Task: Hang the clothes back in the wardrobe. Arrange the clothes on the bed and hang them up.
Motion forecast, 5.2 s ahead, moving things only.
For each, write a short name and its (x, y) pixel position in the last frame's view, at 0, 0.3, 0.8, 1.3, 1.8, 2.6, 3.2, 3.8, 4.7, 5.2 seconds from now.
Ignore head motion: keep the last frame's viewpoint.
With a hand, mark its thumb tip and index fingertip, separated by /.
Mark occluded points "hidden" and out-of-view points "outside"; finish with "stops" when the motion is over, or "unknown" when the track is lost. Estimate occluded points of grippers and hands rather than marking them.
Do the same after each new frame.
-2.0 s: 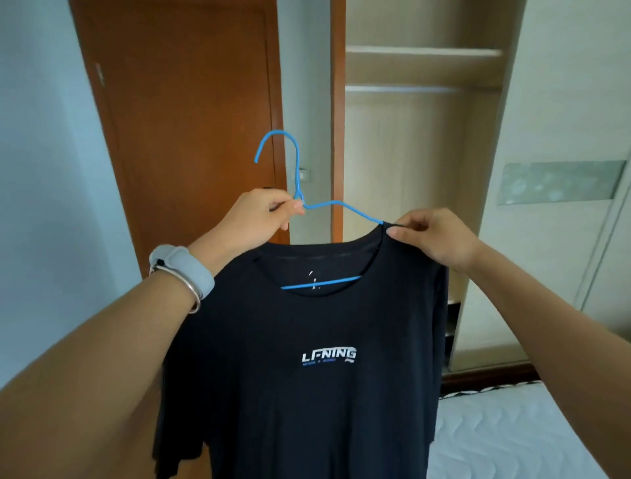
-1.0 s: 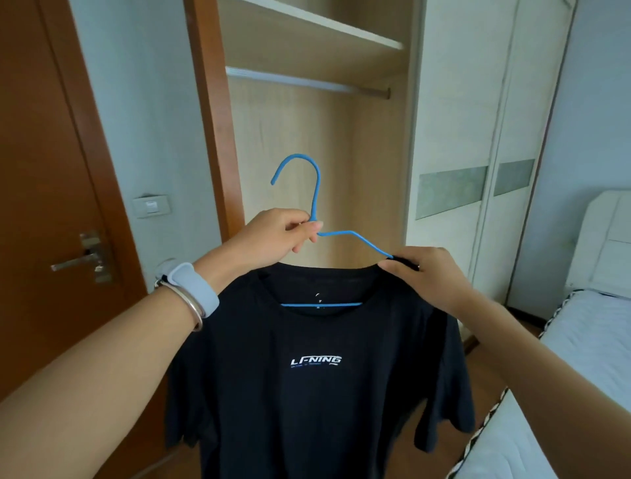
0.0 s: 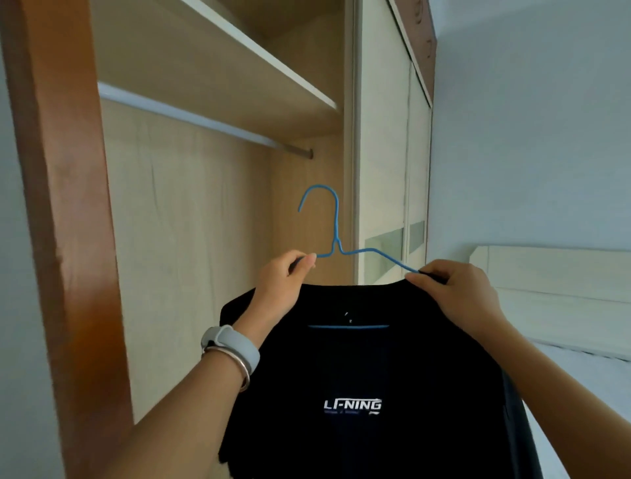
black Li-Ning T-shirt on blue hanger: (360, 405) (308, 325) (212, 248) (102, 250) (102, 281) (80, 316) (89, 354) (89, 354) hidden hidden
left hand: (313, 251)/(314, 267) (271, 218)/(273, 226) (219, 145)/(222, 150) (145, 139)/(124, 121) (128, 159)/(132, 163) (124, 300)/(112, 293) outside outside unknown
right hand: (406, 271)/(410, 279) (349, 238)/(372, 251) (236, 167)/(229, 179) (148, 143)/(138, 150) (127, 156)/(134, 162) (123, 184)/(109, 167) outside outside unknown

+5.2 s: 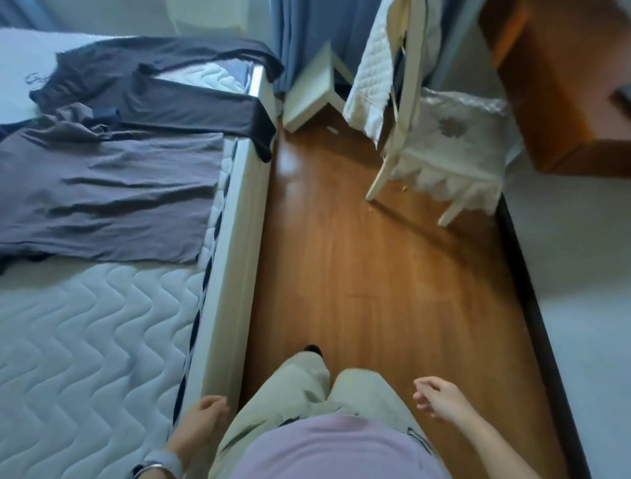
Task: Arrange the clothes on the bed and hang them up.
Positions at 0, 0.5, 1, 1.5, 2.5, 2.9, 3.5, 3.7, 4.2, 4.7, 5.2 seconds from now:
black drawstring sweatpants on purple hanger: (138, 79) (138, 79) (138, 79) (138, 79) (138, 79) (127, 87) (104, 43) (96, 16) outside outside outside
left hand: (227, 406)/(234, 411) (254, 252)/(258, 258) (237, 161)/(240, 162) (199, 97)/(202, 99) (106, 86)/(94, 103) (116, 102)/(103, 109) (101, 93)/(96, 100) (69, 32)/(66, 29) outside outside unknown
right hand: (419, 383)/(414, 388) (398, 243)/(398, 247) (346, 113)/(344, 117) (282, 41)/(280, 46) (101, 52)/(108, 58) (44, 76)/(38, 76) (33, 23)/(37, 31) outside outside outside unknown

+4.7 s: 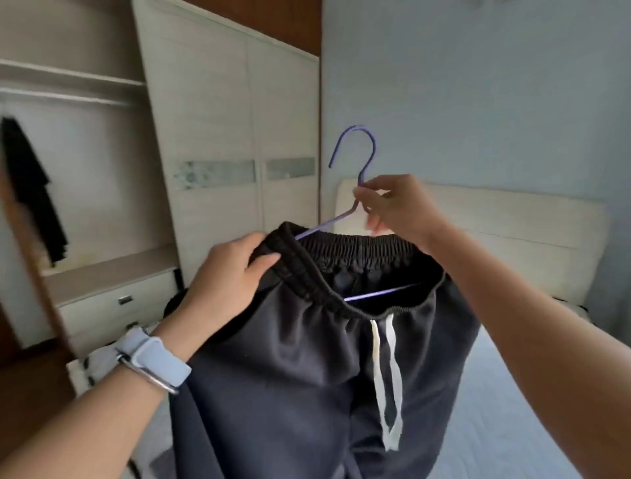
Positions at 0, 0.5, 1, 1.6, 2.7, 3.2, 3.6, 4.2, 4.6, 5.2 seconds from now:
black drawstring sweatpants on purple hanger: (335, 395) (95, 353) outside outside (10, 238) (71, 213) (90, 199) (125, 186) (118, 164) (126, 154)
left hand: (275, 248)/(273, 237) outside outside outside outside (57, 197)/(62, 200) (89, 224)/(92, 226) (91, 195)/(96, 202) (86, 164)/(87, 162) (106, 117)/(107, 120)
right hand: (355, 185)/(352, 199) outside/(16, 128) outside outside (15, 154)/(25, 155) (80, 148)/(85, 149) (99, 132)/(108, 132) (115, 123)/(119, 124) (110, 127)/(107, 129) (109, 120)/(104, 122)

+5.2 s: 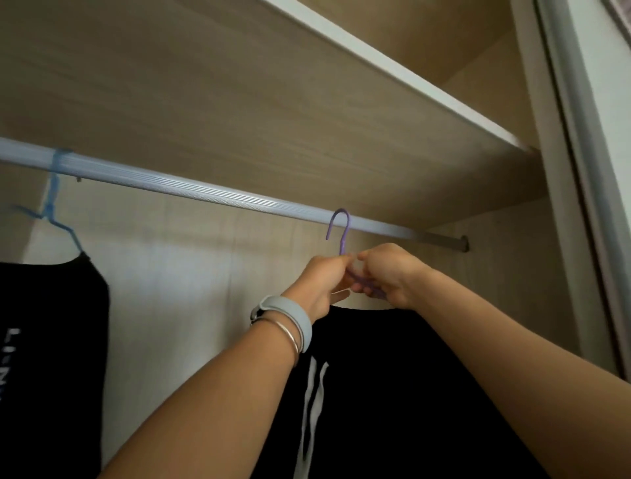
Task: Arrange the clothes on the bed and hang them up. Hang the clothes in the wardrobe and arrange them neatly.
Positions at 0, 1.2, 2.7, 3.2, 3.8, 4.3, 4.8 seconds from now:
black drawstring sweatpants on purple hanger: (385, 405) (409, 399) (388, 469) outside outside hidden hidden
left hand: (350, 258)/(357, 268) (378, 278)/(382, 274) outside outside unknown
right hand: (365, 269)/(354, 274) (450, 299)/(449, 293) outside outside unknown

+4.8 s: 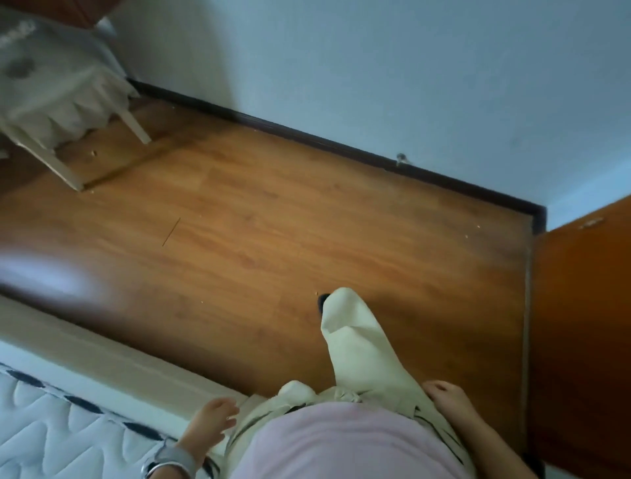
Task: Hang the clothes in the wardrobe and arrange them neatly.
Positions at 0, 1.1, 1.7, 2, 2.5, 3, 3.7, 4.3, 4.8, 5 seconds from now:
left hand: (238, 399)/(239, 405) (56, 306)/(64, 302) outside outside outside outside outside outside unknown
right hand: (423, 385)/(418, 390) (113, 160)/(117, 167) outside outside outside outside outside outside unknown

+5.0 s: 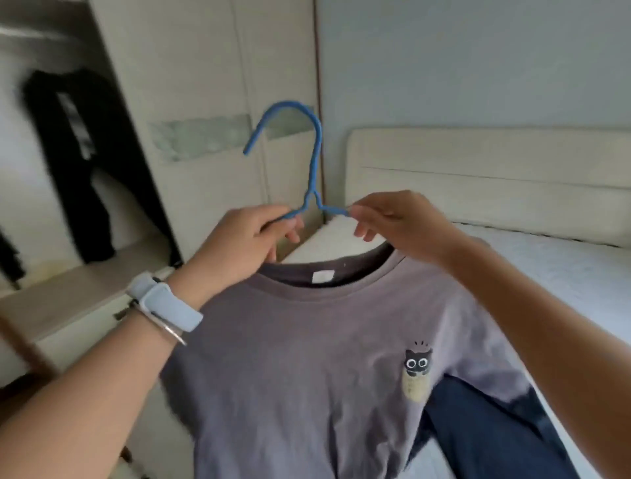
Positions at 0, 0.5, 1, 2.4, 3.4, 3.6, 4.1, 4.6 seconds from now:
gray cat-print T-shirt on blue hanger: (330, 385) (74, 405) outside outside (63, 139) (32, 125) outside outside
left hand: (292, 219)/(307, 228) outside outside outside outside (12, 100)/outside outside outside
right hand: (348, 210)/(340, 218) outside outside (15, 157)/(25, 161) (40, 95)/(45, 104) (2, 73)/(3, 80) outside outside

